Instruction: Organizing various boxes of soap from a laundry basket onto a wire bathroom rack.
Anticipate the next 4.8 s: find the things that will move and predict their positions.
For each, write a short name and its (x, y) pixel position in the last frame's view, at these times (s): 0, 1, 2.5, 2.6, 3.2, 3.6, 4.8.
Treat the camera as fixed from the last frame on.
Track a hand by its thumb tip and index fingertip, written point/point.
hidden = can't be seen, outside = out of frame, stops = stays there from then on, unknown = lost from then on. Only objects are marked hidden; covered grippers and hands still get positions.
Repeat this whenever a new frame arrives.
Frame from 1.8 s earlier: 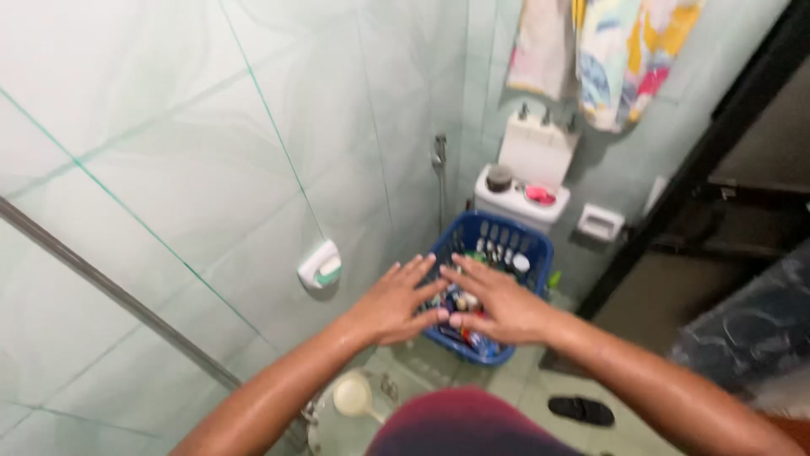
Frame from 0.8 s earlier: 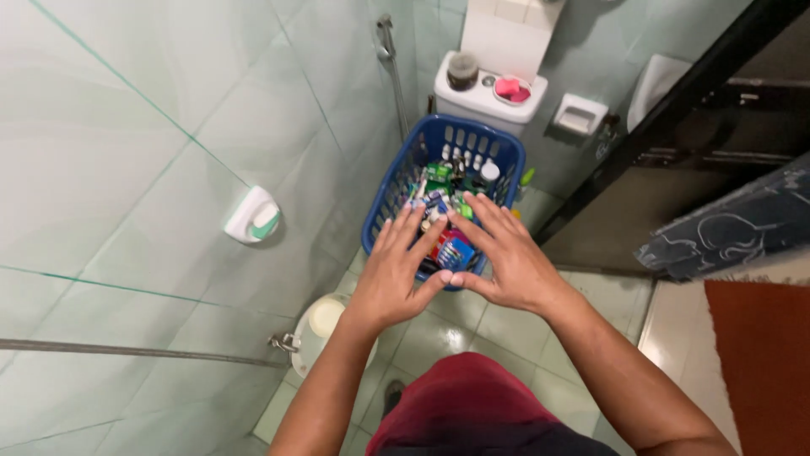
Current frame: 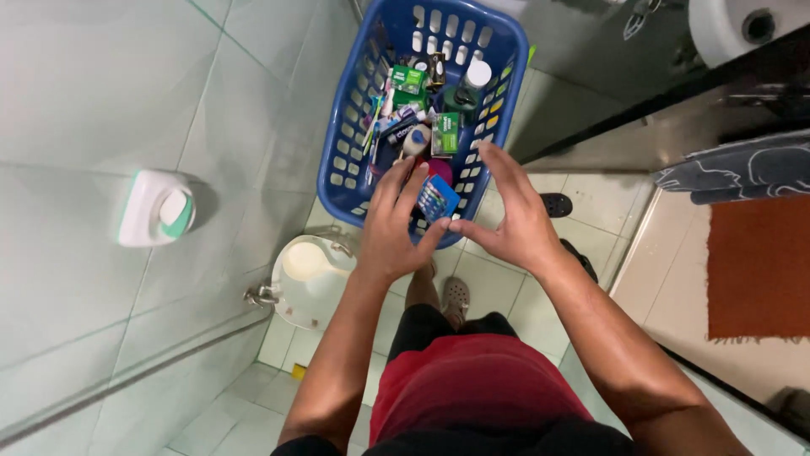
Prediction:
green Irish Spring soap box: (445, 134) (442, 129) (220, 382) (202, 449) outside outside outside
left hand: (446, 220)/(424, 166) (436, 146)/(426, 128) (237, 407)/(201, 419) outside outside outside outside
right hand: (453, 228)/(484, 149) (441, 145)/(458, 123) (254, 384)/(187, 364) (239, 439)/(165, 436) outside outside outside

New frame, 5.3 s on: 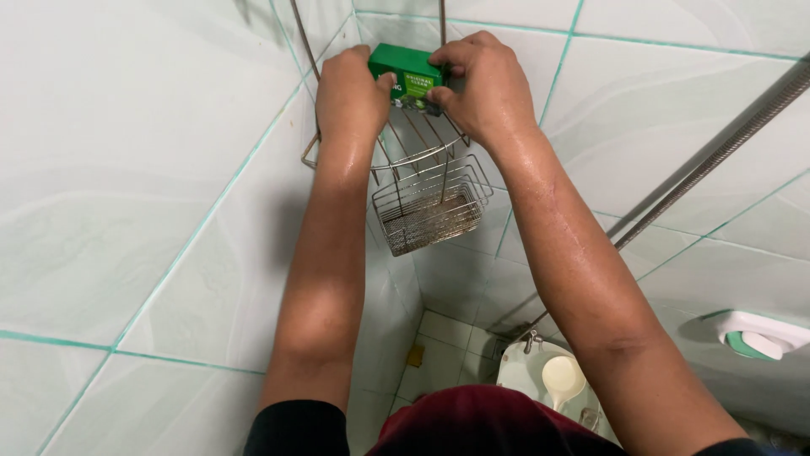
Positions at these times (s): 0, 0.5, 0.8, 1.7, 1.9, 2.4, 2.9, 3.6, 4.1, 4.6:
green Irish Spring soap box: (406, 76) (407, 59) (406, 68) (400, 94) (397, 93) (396, 88) (391, 78) (379, 71) (395, 60) (400, 61)
left hand: (390, 77)/(373, 61) (417, 91)/(398, 45) (389, 91)/(367, 39) (381, 101)/(365, 94) (377, 106)/(366, 97) (379, 115)/(350, 65) (349, 101)/(352, 68) (353, 100)/(339, 65) (367, 89)/(369, 62) (390, 85)/(391, 77)
right hand: (432, 97)/(436, 60) (428, 91)/(435, 52) (436, 76)/(440, 48) (426, 85)/(424, 66) (422, 93)/(423, 75) (428, 110)/(424, 40) (427, 83)/(422, 51) (415, 87)/(411, 42) (429, 87)/(418, 51) (441, 85)/(431, 43)

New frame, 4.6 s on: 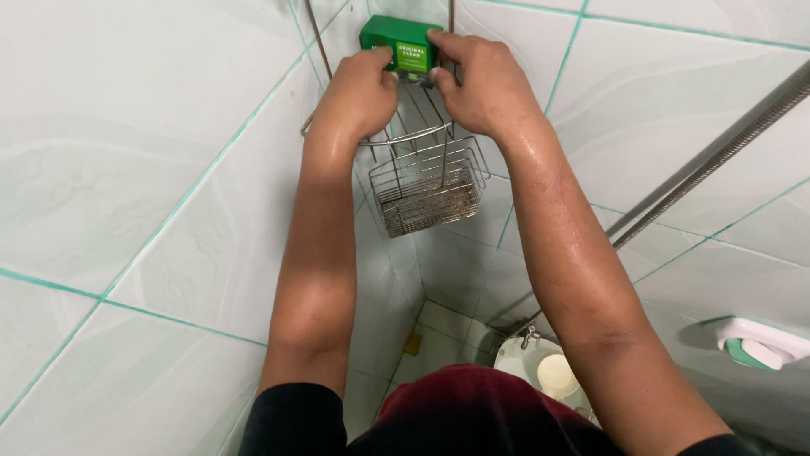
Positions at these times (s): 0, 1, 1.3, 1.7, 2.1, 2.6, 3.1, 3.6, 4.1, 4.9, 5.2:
green Irish Spring soap box: (400, 47) (477, 9) stops
left hand: (389, 71)/(392, 63) (557, 266)/(511, 197) (653, 377)/(633, 288) outside/(712, 452) outside outside outside outside outside outside outside
right hand: (437, 73)/(430, 30) (566, 262)/(639, 183) (680, 391)/(781, 330) outside outside outside outside outside outside outside outside

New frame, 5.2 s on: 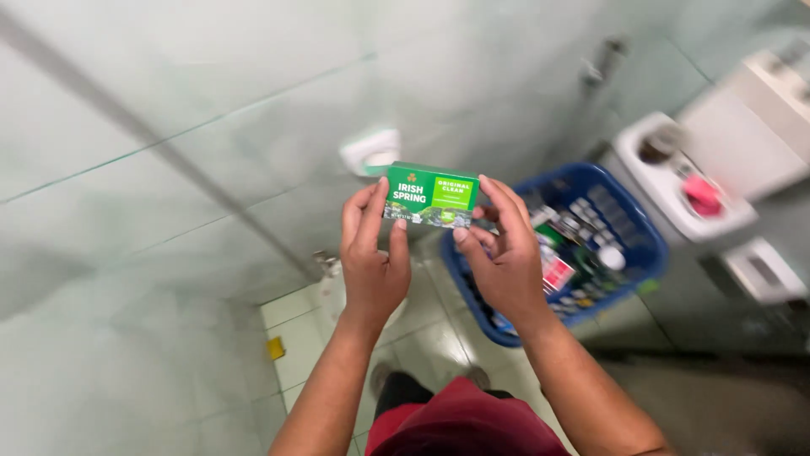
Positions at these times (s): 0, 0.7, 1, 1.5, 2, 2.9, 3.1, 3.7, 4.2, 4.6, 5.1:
green Irish Spring soap box: (432, 198) outside outside outside outside outside outside outside outside outside outside
left hand: (398, 222)/(384, 178) outside outside outside outside outside outside outside outside outside outside
right hand: (460, 232)/(480, 178) (86, 235)/(50, 168) outside outside outside outside outside outside outside outside outside

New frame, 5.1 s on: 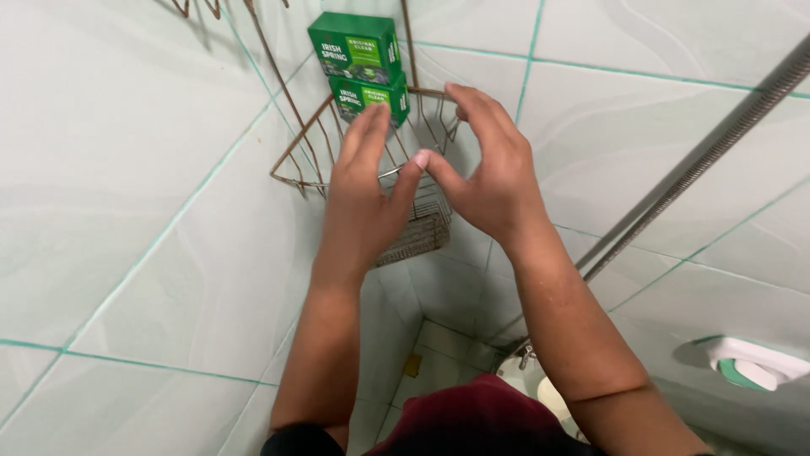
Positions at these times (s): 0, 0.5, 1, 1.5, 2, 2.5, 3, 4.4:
left hand: (423, 156)/(383, 106) (540, 268)/(487, 186) outside/(621, 349) outside outside outside outside outside
right hand: (419, 155)/(447, 86) (529, 256)/(590, 180) outside/(793, 424) outside outside outside outside outside

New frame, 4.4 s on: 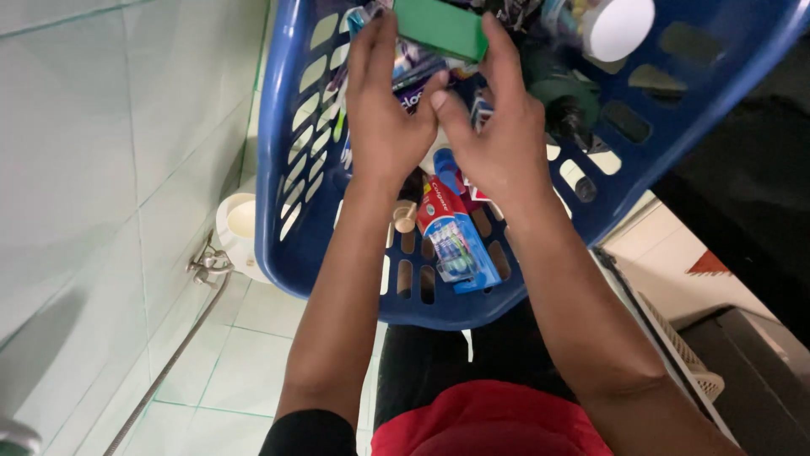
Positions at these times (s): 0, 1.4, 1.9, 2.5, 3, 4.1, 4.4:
green Irish Spring soap box: (439, 28) outside outside outside outside outside outside

